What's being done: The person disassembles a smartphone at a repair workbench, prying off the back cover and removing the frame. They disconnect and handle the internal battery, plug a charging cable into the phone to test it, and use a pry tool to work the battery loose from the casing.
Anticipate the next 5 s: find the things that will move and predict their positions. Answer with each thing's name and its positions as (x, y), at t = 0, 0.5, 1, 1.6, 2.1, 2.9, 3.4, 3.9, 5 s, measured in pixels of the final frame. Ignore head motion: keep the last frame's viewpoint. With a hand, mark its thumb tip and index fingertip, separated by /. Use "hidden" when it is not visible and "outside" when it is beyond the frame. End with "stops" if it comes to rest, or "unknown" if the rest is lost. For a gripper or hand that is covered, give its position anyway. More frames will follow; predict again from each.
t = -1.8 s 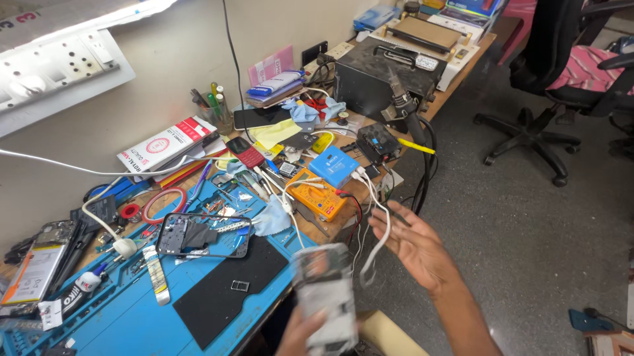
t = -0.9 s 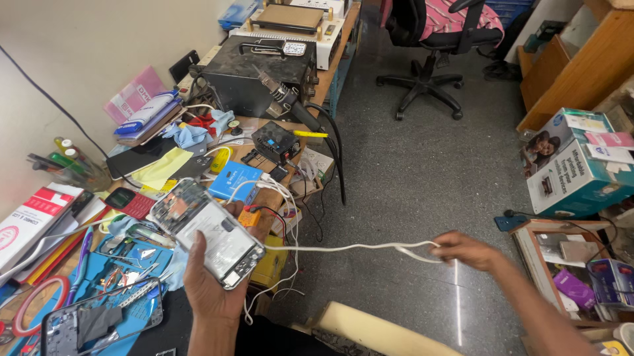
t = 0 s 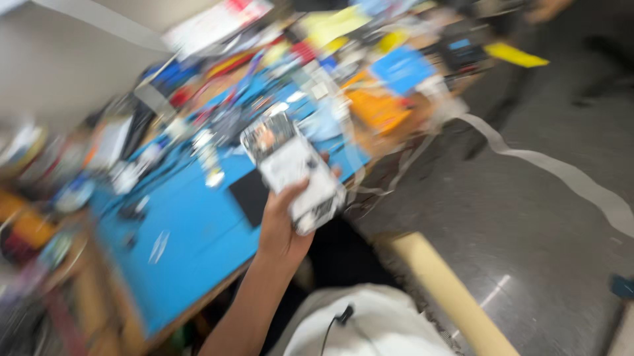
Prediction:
opened smartphone with exposed battery: (293, 172) (226, 203) (227, 201) (227, 199) (96, 253) (253, 186) (248, 187) (236, 185) (238, 198)
white charging cable: (435, 201) (401, 193) (405, 190) (400, 191) (364, 246) (336, 268) (334, 267) (329, 261) (343, 269)
small black speaker module: (319, 213) (263, 208) (273, 209) (277, 213) (174, 259) (285, 229) (283, 229) (276, 220) (269, 225)
left hand: (305, 184)/(307, 154) (235, 201)/(229, 175) (244, 202)/(229, 175) (252, 204)/(237, 177) (139, 252)/(115, 221) (275, 236)/(264, 210) (274, 236)/(265, 214) (271, 233)/(257, 210) (273, 246)/(231, 208)

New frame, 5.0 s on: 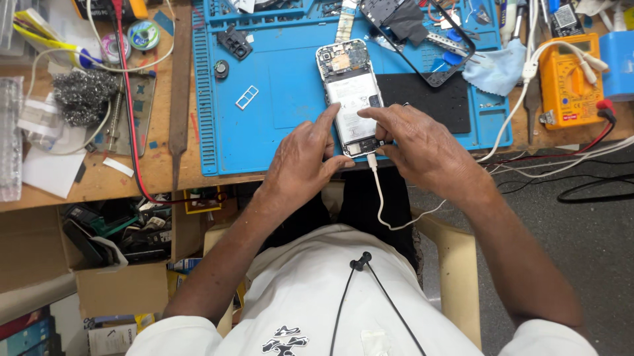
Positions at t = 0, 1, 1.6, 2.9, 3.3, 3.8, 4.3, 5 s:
opened smartphone with exposed battery: (351, 98) (354, 95) (355, 84) (351, 73) (350, 75) (350, 71) (357, 95) (354, 94)
small black speaker module: (362, 145) (367, 146) (365, 145) (367, 145) (367, 144) (367, 144) (346, 130) (300, 134)
left hand: (349, 167)/(336, 104) (355, 161)/(383, 138) (343, 157)/(379, 145) (340, 159)/(382, 137) (344, 160)/(382, 141) (344, 159)/(379, 140) (344, 156)/(348, 139) (286, 141)/(289, 138)
right hand: (385, 151)/(361, 110) (392, 155)/(398, 114) (388, 155)/(397, 114) (387, 156)/(399, 110) (388, 157)/(399, 111) (387, 156)/(398, 110) (386, 158)/(395, 112) (397, 142)/(396, 130)

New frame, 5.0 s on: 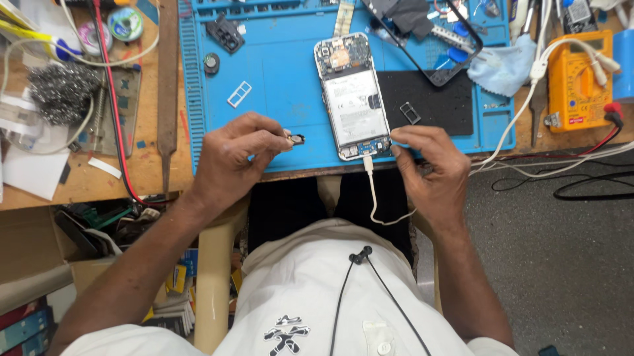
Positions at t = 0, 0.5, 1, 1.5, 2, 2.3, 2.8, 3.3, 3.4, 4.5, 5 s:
opened smartphone with exposed battery: (352, 96) (352, 96) (350, 109) (349, 114) (351, 116) (351, 115) (346, 112) (327, 115) (314, 100) (322, 91) (317, 92)
white charging cable: (387, 222) (387, 222) (387, 222) (387, 222) (387, 222) (387, 222) (387, 222) (389, 196) (363, 191) (375, 213) (371, 219)
small black speaker module: (295, 139) (279, 123) hidden hidden hidden hidden hidden (260, 131) stops
left hand: (280, 146)/(283, 143) (274, 144)/(272, 131) (306, 148)/(307, 115) (324, 147)/(326, 101) (325, 143)/(324, 99) (325, 142)/(324, 99) (311, 148)/(306, 120) (283, 123)/(340, 93) (266, 105)/(338, 74) (265, 88)/(344, 70) (263, 83)/(337, 66)
right hand: (396, 147)/(396, 134) (383, 146)/(394, 119) (353, 165)/(385, 100) (370, 191)/(410, 124) (388, 188)/(422, 146) (384, 188)/(408, 153) (365, 187)/(410, 131) (341, 185)/(387, 130) (333, 188)/(368, 137) (364, 92)/(363, 94) (364, 93)/(366, 85)

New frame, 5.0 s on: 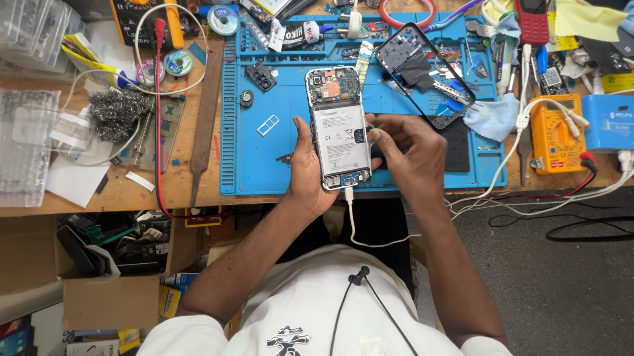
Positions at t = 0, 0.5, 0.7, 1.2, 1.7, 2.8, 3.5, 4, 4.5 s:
opened smartphone with exposed battery: (338, 128) (340, 129) (338, 128) (340, 129) (340, 130) (329, 125) (291, 101) (326, 138) (328, 192)
white charging cable: (377, 246) (381, 243) (381, 244) (380, 243) (377, 245) (384, 242) (456, 216) stops
left hand: (293, 117)/(355, 107) (300, 123)/(358, 113) (303, 123)/(358, 114) (303, 123)/(359, 114) (305, 128)/(363, 121) (289, 124)/(345, 105) (241, 111)/(301, 72) (291, 139)/(341, 114) (284, 175)/(340, 160)
right hand: (378, 131)/(379, 125) (364, 145)/(364, 137) (361, 142)/(364, 136) (364, 144)/(369, 137) (366, 141)/(371, 145) (378, 153)/(380, 161) (409, 212)/(414, 201) (354, 151)/(366, 143) (366, 201)/(369, 198)

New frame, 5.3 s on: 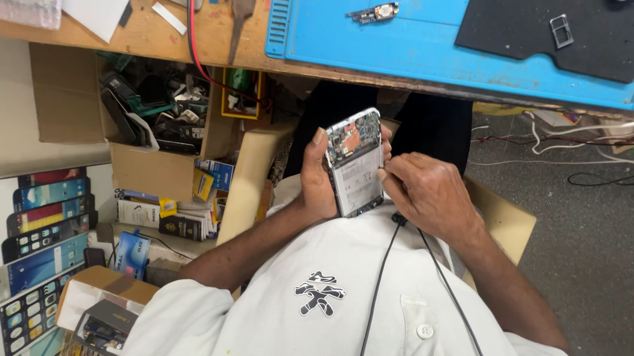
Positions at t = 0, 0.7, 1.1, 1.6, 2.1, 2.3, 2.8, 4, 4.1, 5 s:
opened smartphone with exposed battery: (356, 164) (355, 182) (356, 173) (358, 162) (354, 172) (355, 161) (363, 130) outside outside outside
left hand: (318, 129)/(381, 133) (313, 148)/(381, 156) (313, 133)/(380, 145) (321, 118)/(382, 126) (318, 126)/(381, 142) (312, 116)/(377, 129) (303, 63)/(396, 63) outside outside outside
right hand: (383, 175)/(397, 181) (386, 198)/(391, 200) (390, 196)/(400, 196) (386, 154)/(402, 159) (384, 169)/(397, 174) (396, 157)/(395, 159) (405, 148)/(398, 121) outside outside outside

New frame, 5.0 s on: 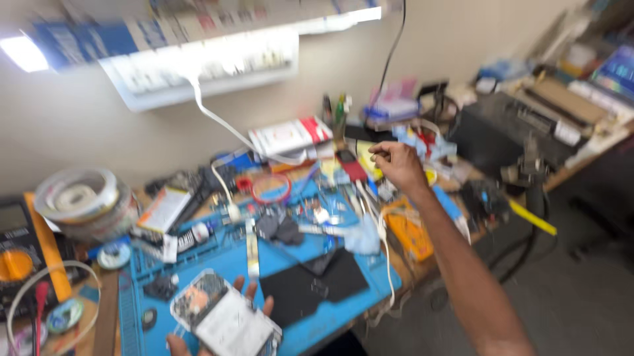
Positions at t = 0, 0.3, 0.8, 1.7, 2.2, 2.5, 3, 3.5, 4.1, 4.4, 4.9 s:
opened smartphone with exposed battery: (226, 318) (223, 315) (224, 332) (226, 334) (226, 330) (224, 333) (227, 332) (229, 330) stops
flat metal pry tool: hidden hidden hidden hidden hidden hidden (357, 254) (344, 270) (311, 295) (302, 302) (315, 294)
left hand: (165, 337)/(213, 278) (196, 303)/(221, 280) (163, 338)/(212, 288) (167, 349)/(213, 292) (172, 351)/(219, 289) (167, 351)/(214, 287) (169, 345)/(219, 287) (177, 340)/(225, 286) (191, 336)/(228, 286) stops
right hand: (375, 154)/(371, 147) (342, 110)/(342, 98) (352, 190)/(355, 185) (336, 188)/(331, 184) (335, 188)/(342, 182) (333, 186)/(333, 181) (373, 246)/(375, 247) (327, 289)/(336, 276) (288, 313)/(302, 289) (280, 319)/(289, 298) (292, 310)/(298, 299)

